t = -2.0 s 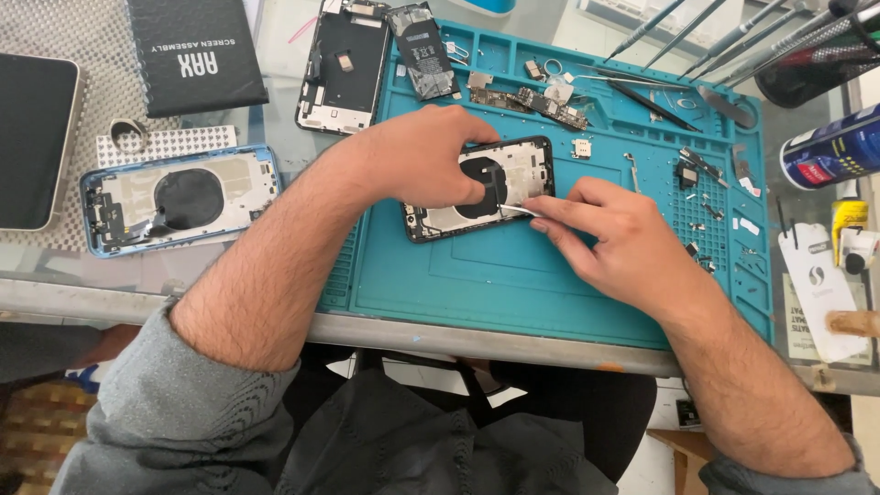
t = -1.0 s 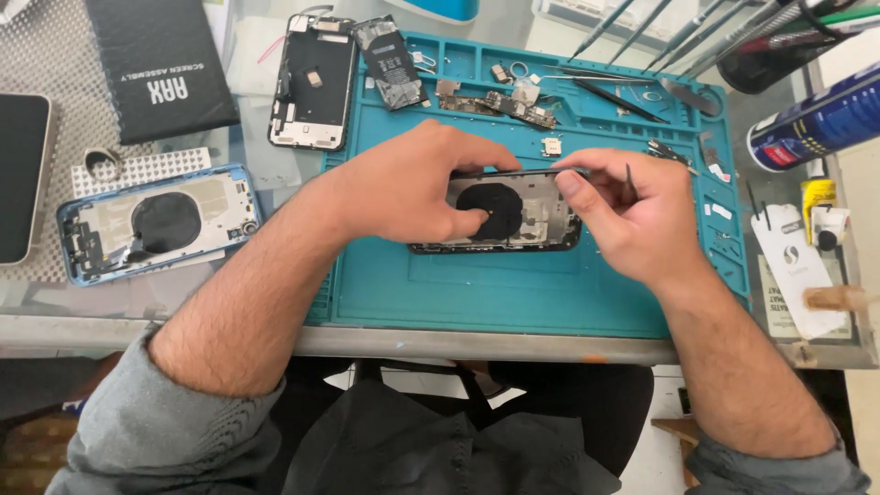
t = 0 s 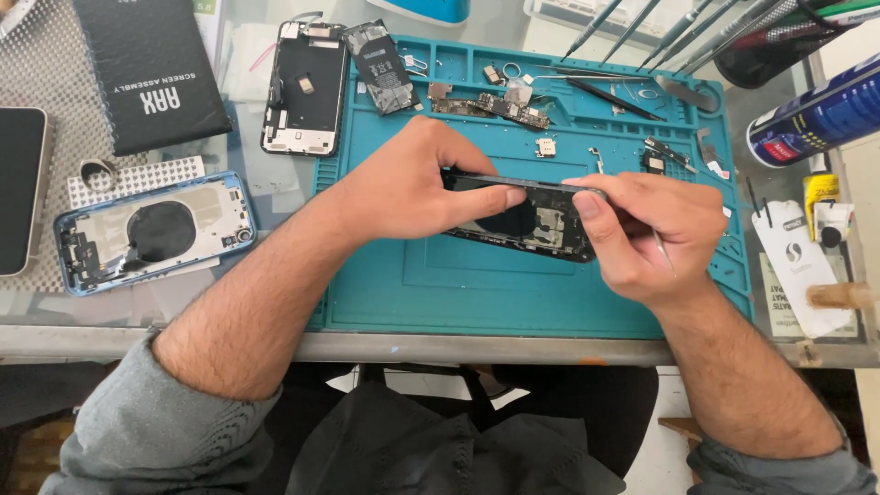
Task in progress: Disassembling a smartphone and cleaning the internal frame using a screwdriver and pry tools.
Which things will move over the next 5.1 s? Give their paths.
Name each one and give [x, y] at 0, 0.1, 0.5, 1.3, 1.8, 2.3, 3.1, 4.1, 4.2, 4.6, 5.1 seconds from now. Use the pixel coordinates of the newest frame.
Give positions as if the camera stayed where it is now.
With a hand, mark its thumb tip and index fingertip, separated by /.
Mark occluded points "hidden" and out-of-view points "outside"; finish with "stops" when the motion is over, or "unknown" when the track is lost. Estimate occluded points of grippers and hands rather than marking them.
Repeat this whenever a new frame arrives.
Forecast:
black phone housing frame: [517, 216] [517, 216] [516, 215] [516, 210] [521, 225] [518, 217] [489, 217] [480, 208] stops
silver tweezers: [657, 245] [657, 245] [652, 245] [573, 245] [545, 250] [532, 251] [576, 221] [547, 199] stops
left hand: [519, 195]/[485, 218] [517, 195]/[485, 217] [507, 197]/[490, 218] [482, 201]/[466, 216] [491, 213]/[523, 206] [489, 208]/[522, 198] [464, 203]/[484, 212] [456, 187]/[486, 182] [455, 187]/[486, 185] [455, 189]/[484, 193] [474, 192]/[485, 189]
right hand: [584, 194]/[572, 184] [582, 195]/[572, 184] [582, 193]/[571, 183] [543, 194]/[543, 183] [550, 201]/[556, 207] [544, 195]/[558, 207] [555, 221]/[581, 171] [544, 195]/[547, 197] stops

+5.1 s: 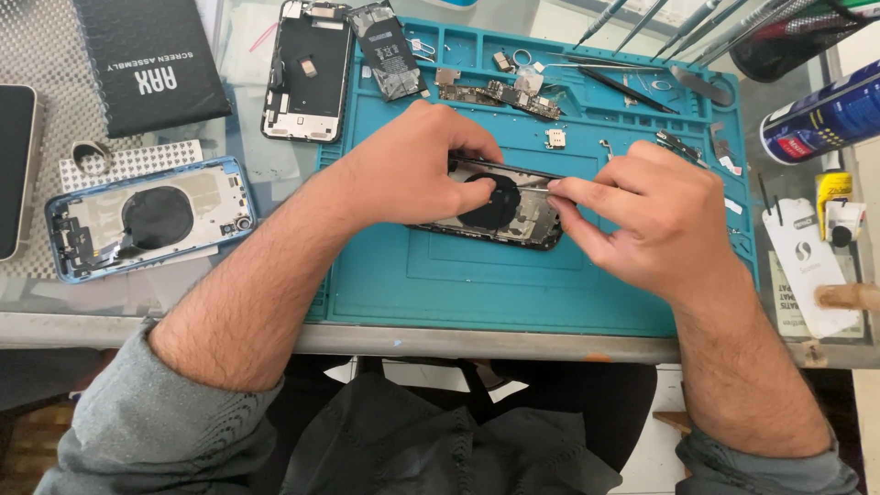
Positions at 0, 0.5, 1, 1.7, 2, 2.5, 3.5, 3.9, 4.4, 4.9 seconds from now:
black phone housing frame: [488, 202] [489, 203] [491, 202] [490, 202] [488, 201] [490, 203] [508, 179] [511, 140] [488, 160] [481, 158]
silver tweezers: [564, 193] [566, 193] [577, 192] [681, 93] [662, 91] stops
flat metal pry tool: [703, 87] [703, 87] [703, 87] [690, 81] [686, 79] [680, 76] [631, 121] [601, 148] [614, 142] [628, 136]
left hand: [483, 183]/[494, 180] [494, 177]/[497, 178] [490, 176]/[495, 182] [463, 181]/[495, 167] [464, 179]/[497, 163] [464, 178]/[502, 167] [496, 151]/[512, 122] [501, 104]/[534, 99] [437, 42]/[553, 116] [432, 44]/[542, 119]
right hand: [556, 190]/[554, 191] [557, 188]/[560, 193] [577, 183]/[575, 190] [684, 87]/[674, 81] [681, 76]/[678, 71] [678, 88]/[679, 67] [550, 172]/[544, 162] [561, 148]/[546, 158] [543, 172]/[540, 141] [602, 147]/[628, 117]

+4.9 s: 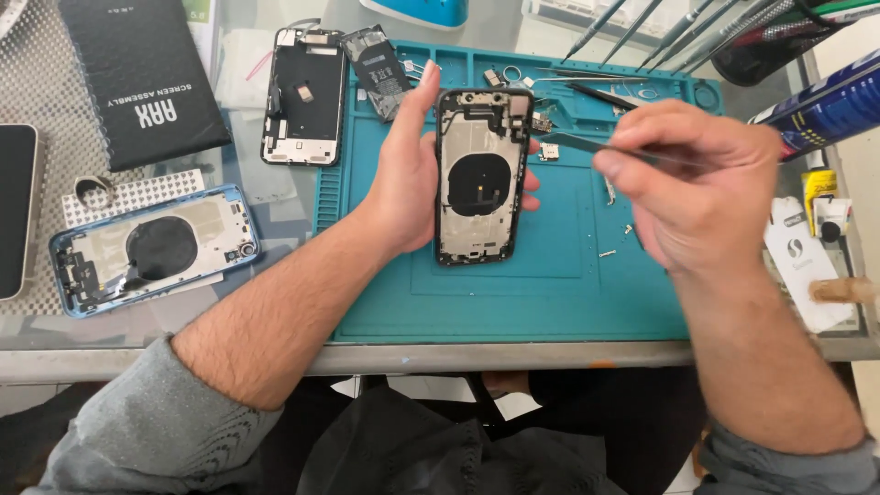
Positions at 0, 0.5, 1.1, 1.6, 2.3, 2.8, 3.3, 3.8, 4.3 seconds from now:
flat metal pry tool: [626, 151] [603, 151] [579, 151] [584, 151] [587, 154] [591, 157] [598, 154] stops
left hand: [432, 71]/[539, 135] [442, 75]/[542, 136] [447, 84]/[538, 143] [445, 91]/[464, 80] unknown
right hand: [600, 161]/[623, 131] [602, 141]/[578, 147] [532, 162]/[539, 151] [537, 162]/[546, 149] [537, 161]/[547, 150] [538, 165]/[546, 151] [548, 154]/[551, 146] [554, 153]/[564, 139] [552, 152]/[564, 142]

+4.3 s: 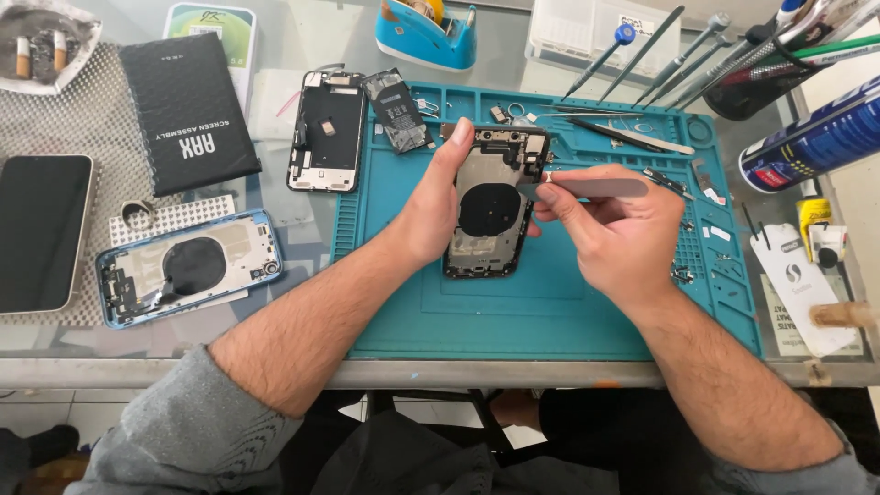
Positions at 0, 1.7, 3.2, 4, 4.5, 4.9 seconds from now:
right hand: [544, 186]/[555, 178] [540, 185]/[548, 178] [542, 186]/[541, 186] stops

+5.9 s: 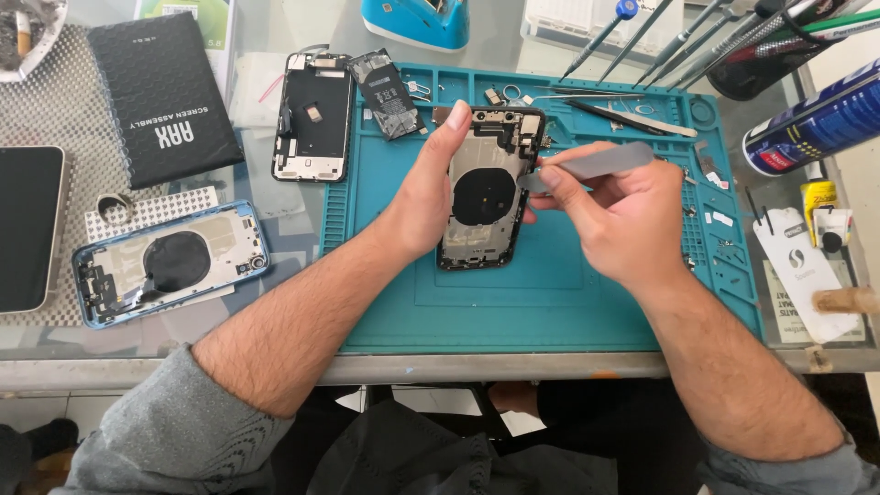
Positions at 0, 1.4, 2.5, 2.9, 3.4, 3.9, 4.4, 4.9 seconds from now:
black phone housing frame: [488, 188] [487, 188] [488, 188] [487, 187] [487, 188] [485, 186] [493, 175] [515, 179]
flat metal pry tool: [588, 165] [583, 165] [583, 161] [585, 164] [583, 159] [750, 156] outside outside
small brown needle-tip bottle: [843, 301] [843, 301] [843, 301] [843, 301] [843, 301] [843, 301] [843, 301] [879, 285]
left hand: [455, 117]/[503, 127] [456, 113]/[515, 132] [453, 108]/[521, 131] [453, 107]/[527, 132] [451, 106]/[529, 132] [445, 98]/[526, 144] [462, 94]/[532, 115] [493, 105]/[545, 128]
right hand: [549, 172]/[547, 170] [542, 174]/[538, 172] [543, 165]/[540, 164] [545, 166]/[543, 164] [541, 163]/[541, 160] [685, 153]/[691, 141] outside [833, 280]/[865, 282]

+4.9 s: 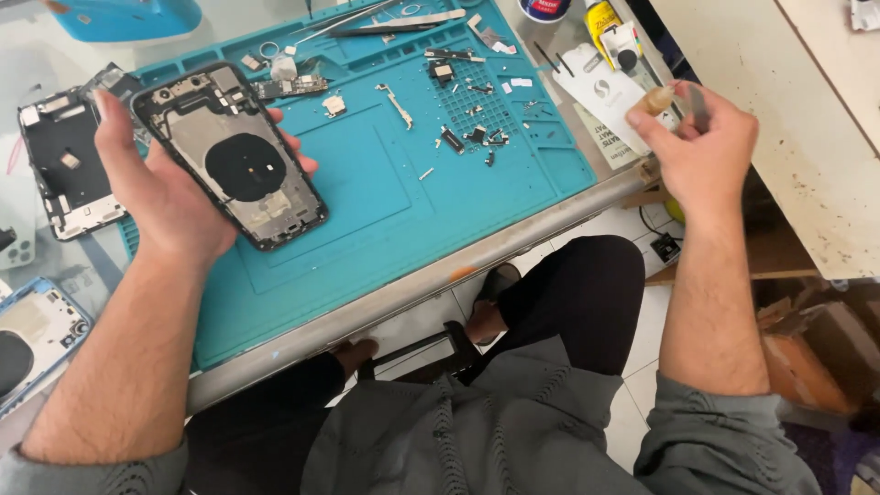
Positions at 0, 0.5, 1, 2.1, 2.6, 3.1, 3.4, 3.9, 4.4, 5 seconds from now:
flat metal pry tool: [696, 107] [646, 179] [656, 205] [657, 209] [657, 210] [658, 210] [658, 211] [660, 211] [671, 207] [733, 95]
small brown needle-tip bottle: [655, 103] [619, 173] [622, 192] [627, 198] [628, 197] [628, 198] [628, 197] [630, 199] [633, 192] [676, 91]
left hand: [106, 102]/[251, 93] [98, 111]/[251, 108] stops
right hand: [634, 115]/[659, 104] [594, 187]/[607, 140] [613, 189]/[607, 179] [614, 191]/[611, 181] [613, 191]/[611, 180] [613, 193]/[611, 182] [612, 193]/[612, 181] [615, 192]/[612, 185] [627, 186]/[622, 176] [666, 91]/[681, 80]

